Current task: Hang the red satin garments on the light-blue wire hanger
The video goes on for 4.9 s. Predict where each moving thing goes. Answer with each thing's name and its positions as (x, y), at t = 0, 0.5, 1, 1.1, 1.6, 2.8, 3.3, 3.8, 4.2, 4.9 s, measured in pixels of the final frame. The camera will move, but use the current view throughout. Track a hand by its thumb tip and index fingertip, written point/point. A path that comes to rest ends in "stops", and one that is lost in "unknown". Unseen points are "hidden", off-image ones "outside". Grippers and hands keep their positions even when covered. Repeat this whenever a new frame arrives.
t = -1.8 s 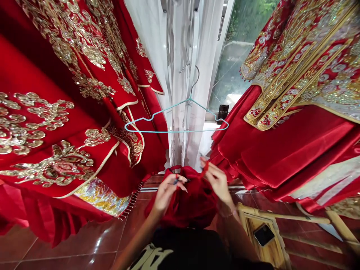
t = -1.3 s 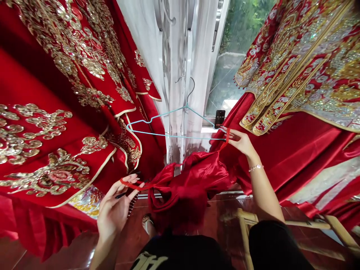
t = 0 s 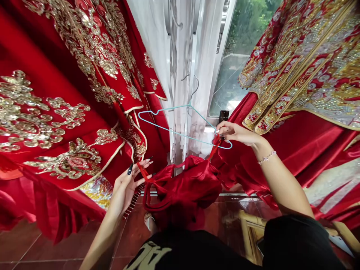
red satin dress: (184, 191) (172, 186) (175, 183) (176, 182) (176, 179) (185, 177) (180, 180) (173, 185) (173, 181) (182, 179)
light-blue wire hanger: (187, 123) (193, 121) (197, 132) (198, 131) (193, 118) (189, 115) (191, 124) (188, 126) (187, 124) (184, 123)
left hand: (134, 169)/(144, 163) (120, 120)/(135, 125) (123, 106)/(140, 112) (126, 105)/(141, 113) (129, 99)/(143, 108) (139, 116)/(145, 118) (130, 116)/(141, 123) (132, 102)/(143, 118) (135, 102)/(144, 117) (134, 122)/(136, 120)
right hand: (221, 139)/(217, 132) (223, 128)/(223, 129) (226, 134)/(225, 135) (227, 136)/(225, 138) (224, 125)/(221, 129) (228, 120)/(225, 124) (224, 128)/(220, 130) (222, 128)/(219, 131) (220, 129)/(217, 132) (221, 139)/(218, 128)

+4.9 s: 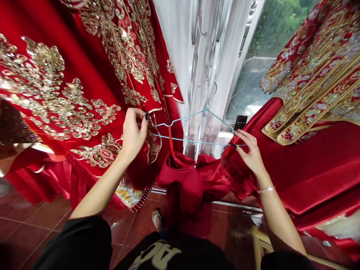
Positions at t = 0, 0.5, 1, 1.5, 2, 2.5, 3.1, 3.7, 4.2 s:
red satin dress: (193, 182) (196, 183) (195, 183) (192, 184) (192, 182) (194, 183) (190, 182) (186, 175) (188, 175)
left hand: (155, 124)/(157, 121) (174, 181)/(170, 182) (168, 173)/(165, 176) (158, 163)/(162, 161) (155, 167)/(156, 168) (154, 164)/(154, 165) (164, 159)/(164, 156) (139, 138)/(141, 138) (171, 122)/(169, 110)
right hand: (237, 146)/(235, 135) (223, 174)/(223, 172) (239, 174)/(236, 167) (238, 161)/(254, 147) (249, 140)/(282, 119) (241, 134)/(258, 105) (234, 136)/(232, 133) (239, 134)/(237, 133) (238, 135)/(237, 135)

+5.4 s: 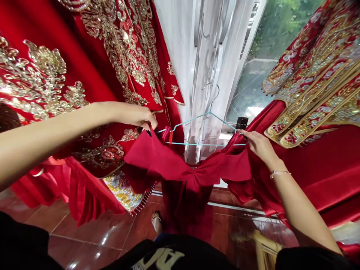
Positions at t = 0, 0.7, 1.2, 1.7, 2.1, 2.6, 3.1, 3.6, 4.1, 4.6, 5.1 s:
red satin dress: (190, 178) (198, 180) (195, 182) (191, 180) (193, 178) (198, 180) (197, 179) (198, 180) (196, 179) stops
right hand: (248, 140)/(237, 131) (253, 146)/(240, 134) (251, 148)/(239, 137) (251, 150)/(238, 138) (251, 150)/(239, 138) (250, 153)/(247, 144) (244, 150)/(240, 146) (250, 150)/(245, 140) (250, 151)/(246, 142) stops

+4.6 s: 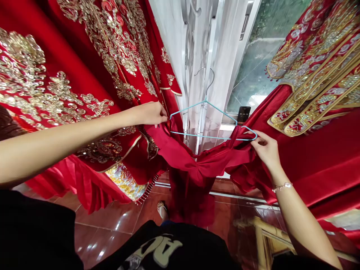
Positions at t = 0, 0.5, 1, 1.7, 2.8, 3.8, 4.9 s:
red satin dress: (195, 170) (194, 168) (193, 168) (196, 173) (200, 172) (176, 163) (184, 160)
light-blue wire hanger: (205, 119) (205, 118) (204, 119) (207, 121) (204, 120) (196, 102) (199, 116)
left hand: (166, 118)/(166, 121) (166, 114)/(168, 115) (182, 110)/(181, 111) (170, 127)/(169, 123) (245, 137)/(245, 138) (171, 128)/(172, 127) (173, 125)/(170, 126)
right hand: (251, 141)/(247, 133) (251, 143)/(247, 134) (251, 145)/(245, 137) (257, 145)/(251, 136) (260, 126)/(268, 113) (183, 122)/(174, 115) (224, 124)/(230, 113)

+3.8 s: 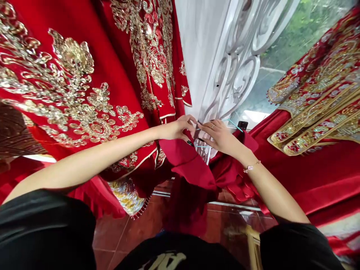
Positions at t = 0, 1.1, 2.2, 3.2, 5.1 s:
red satin dress: (196, 178) (201, 175) (207, 173) (209, 172) hidden
light-blue wire hanger: (222, 121) (218, 133) (223, 131) (222, 133) (220, 135)
left hand: (191, 142)/(192, 141) (192, 139)/(188, 140) (203, 131)/(198, 127) (210, 120)/(206, 122) (175, 160)/(174, 156)
right hand: (203, 138)/(194, 129) (238, 141)/(243, 131) (242, 134)/(249, 122) (230, 125)/(222, 126) unknown

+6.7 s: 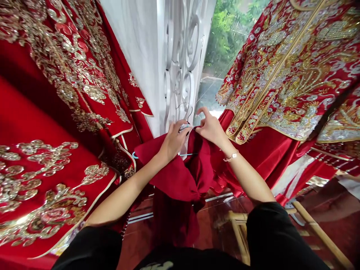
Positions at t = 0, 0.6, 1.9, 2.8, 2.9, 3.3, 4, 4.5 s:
red satin dress: (180, 184) (175, 183) (191, 191) (177, 196) (176, 196) (176, 194) (177, 193) (180, 195)
light-blue wire hanger: (187, 138) (182, 143) (184, 141) (182, 137) (182, 137) (183, 139) stops
left hand: (182, 133)/(191, 129) (131, 147)/(133, 149) (183, 144)/(184, 138) (154, 153)/(153, 135) (151, 152)/(152, 135) (148, 150)/(151, 137) (147, 149)/(149, 134) (147, 148)/(148, 133)
right hand: (199, 129)/(194, 116) (212, 148)/(210, 146) (225, 159)/(228, 145) (206, 148)/(206, 136) (208, 148)/(207, 137) (213, 150)/(211, 143) (214, 151)/(211, 144) (220, 149)/(219, 144)

